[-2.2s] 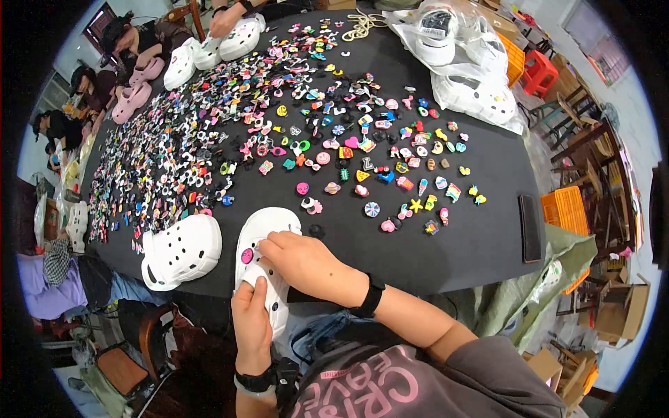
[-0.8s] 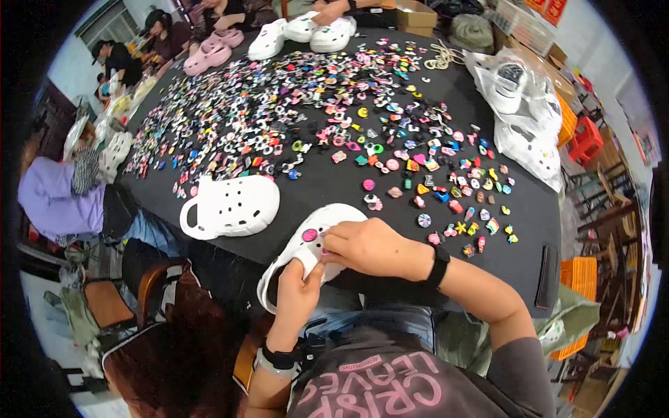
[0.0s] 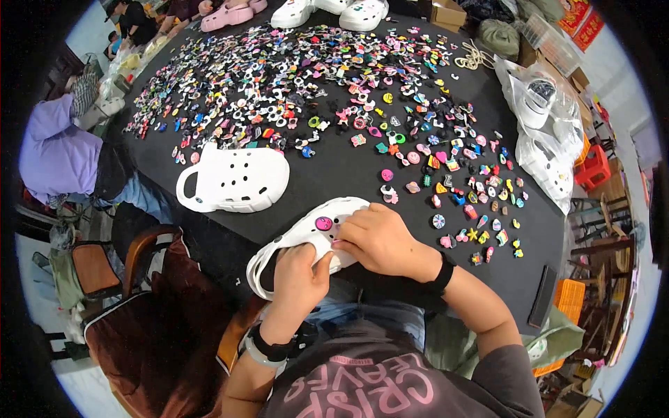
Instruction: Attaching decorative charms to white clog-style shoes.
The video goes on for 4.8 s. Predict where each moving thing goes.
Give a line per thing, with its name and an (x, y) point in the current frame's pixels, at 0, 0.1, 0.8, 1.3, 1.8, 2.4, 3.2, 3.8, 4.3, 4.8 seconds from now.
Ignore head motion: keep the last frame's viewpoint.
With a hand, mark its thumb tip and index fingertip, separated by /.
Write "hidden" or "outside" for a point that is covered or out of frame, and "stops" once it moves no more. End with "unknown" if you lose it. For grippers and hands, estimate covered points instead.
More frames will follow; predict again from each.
white clog: (311, 238) (311, 237) (312, 238) (308, 237) (315, 232) (309, 237) (319, 240) (320, 245) (322, 247) (325, 253)
round light pink charm: (336, 241) (335, 239) (337, 240) (335, 241) (344, 244) hidden hidden (425, 224) (417, 205) (417, 205)
left hand: (328, 255)/(323, 252) (329, 252)/(321, 255) (336, 253)/(327, 247) (331, 247)/(322, 243) (335, 251)/(327, 244) (313, 253)/(313, 241) (312, 262)/(312, 249) (319, 269)/(318, 256) (322, 271)/(321, 259) (329, 285)/(329, 270)
right hand: (340, 247)/(347, 239) (340, 244)/(346, 236) (338, 243)/(346, 237) (343, 245)/(345, 236) (346, 256)/(348, 235) (330, 252)/(329, 239) (352, 259)/(346, 246) (413, 234)/(427, 222) (408, 219)/(421, 201) (362, 265)/(366, 231)

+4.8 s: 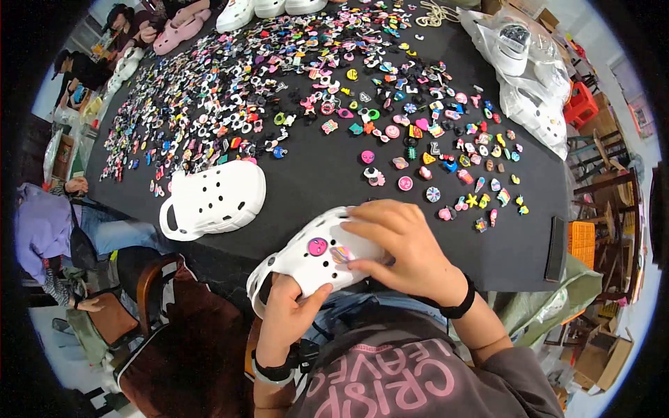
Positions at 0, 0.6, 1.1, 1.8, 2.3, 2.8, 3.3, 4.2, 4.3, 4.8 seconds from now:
magenta smiley charm: (317, 247) (317, 247) (330, 257) (327, 249) (325, 243) (330, 229) (371, 131) (368, 156) stops
pastel planet charm: (341, 254) (341, 254) (341, 254) (341, 254) (341, 254) (341, 254) (341, 254) (356, 259) (356, 257) (352, 252)
left hand: (330, 288)/(326, 272) (306, 289)/(317, 280) (314, 285)/(316, 255) (322, 279)/(324, 246) (328, 278)/(330, 247) (332, 275)/(334, 247) unknown
right hand: (357, 263)/(353, 227) (341, 286)/(340, 243) (337, 283)/(334, 247) (334, 266)/(327, 245) (332, 249)/(333, 241) (329, 224)/(334, 221) (368, 143)/(364, 123) (365, 277)/(357, 246) (361, 277)/(355, 245) (350, 273)/(353, 244)

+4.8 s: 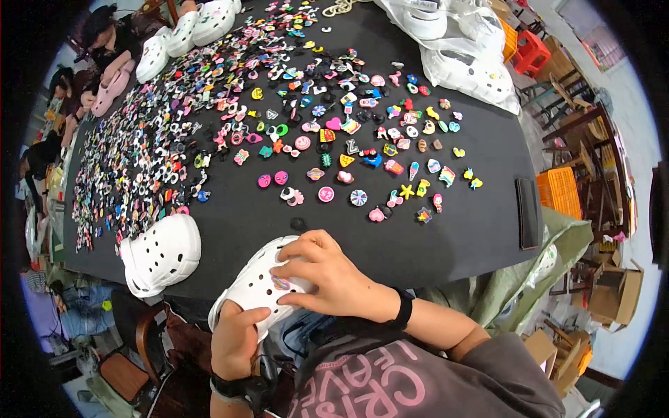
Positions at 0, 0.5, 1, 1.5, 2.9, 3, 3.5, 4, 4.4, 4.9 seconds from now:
white clog: (261, 284) (257, 285) (259, 291) (267, 288) (271, 292) (262, 297) (250, 280) (249, 273) stops
pastel planet charm: (281, 281) (278, 280) (279, 269) (279, 256) (303, 187) stops
left hand: (267, 314)/(267, 274) (262, 319)/(263, 275) (268, 314)/(266, 273) (274, 311)/(268, 272) (281, 320)/(264, 278) (274, 325)/(254, 283) (233, 297)/(230, 263) (227, 282)/(224, 262) (218, 259)/(221, 284) (245, 273)/(242, 286)
right hand: (287, 300)/(278, 274) (281, 294)/(276, 276) (280, 285)/(280, 275) (286, 258)/(282, 254) (349, 259)/(342, 248) (368, 273)/(360, 265) (383, 283)/(381, 273) (381, 293)/(382, 284) (377, 282)/(374, 276) (313, 329)/(326, 330)

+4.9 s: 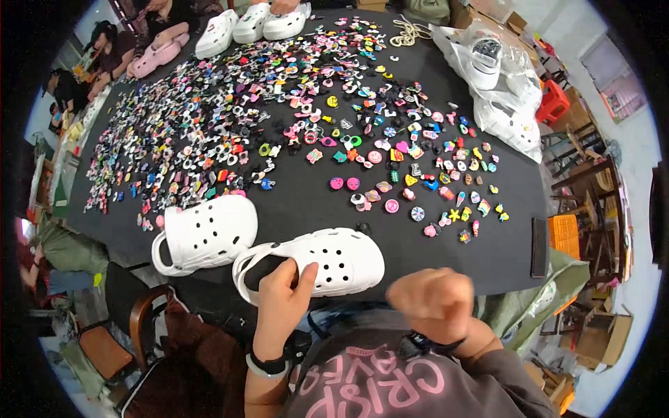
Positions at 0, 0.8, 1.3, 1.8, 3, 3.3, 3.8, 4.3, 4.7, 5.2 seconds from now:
white clog: (314, 265) (307, 262) (315, 262) (306, 264) (303, 279) (301, 280) (306, 280) (304, 280) (302, 287) (306, 286)
pastel planet charm: (384, 187) (384, 187) (375, 216) (361, 257) (328, 283) (322, 286) (323, 258) (312, 267) (306, 284) (337, 301)
left hand: (310, 265)/(300, 279) (307, 264)/(292, 283) (297, 261)/(294, 271) (291, 266)/(294, 265) (308, 283)/(295, 298) (307, 284)/(292, 299) (310, 287)/(314, 278) (311, 291)/(316, 268) (306, 307)/(311, 278) (324, 318)/(327, 298)
right hand: (430, 302)/(419, 312) (356, 264)/(353, 264) (382, 191)/(378, 185) (366, 270)/(349, 245) (337, 286)/(328, 277) (332, 290)/(333, 283) (327, 263)/(326, 259) (318, 267)/(322, 262) (314, 289)/(316, 280) (347, 305)/(345, 294)

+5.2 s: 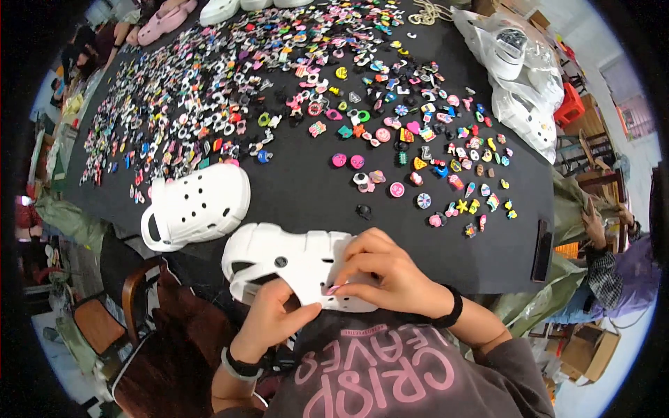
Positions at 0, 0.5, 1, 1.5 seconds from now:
pastel planet charm: (332, 289) (326, 286) (320, 273) (318, 287)
left hand: (317, 305)/(322, 283) (319, 303)/(325, 285) (328, 284)/(324, 274) (321, 291)/(321, 282)
right hand: (342, 294)/(341, 282) (339, 291)/(338, 279) (332, 279)/(338, 266) (338, 300)/(333, 284)

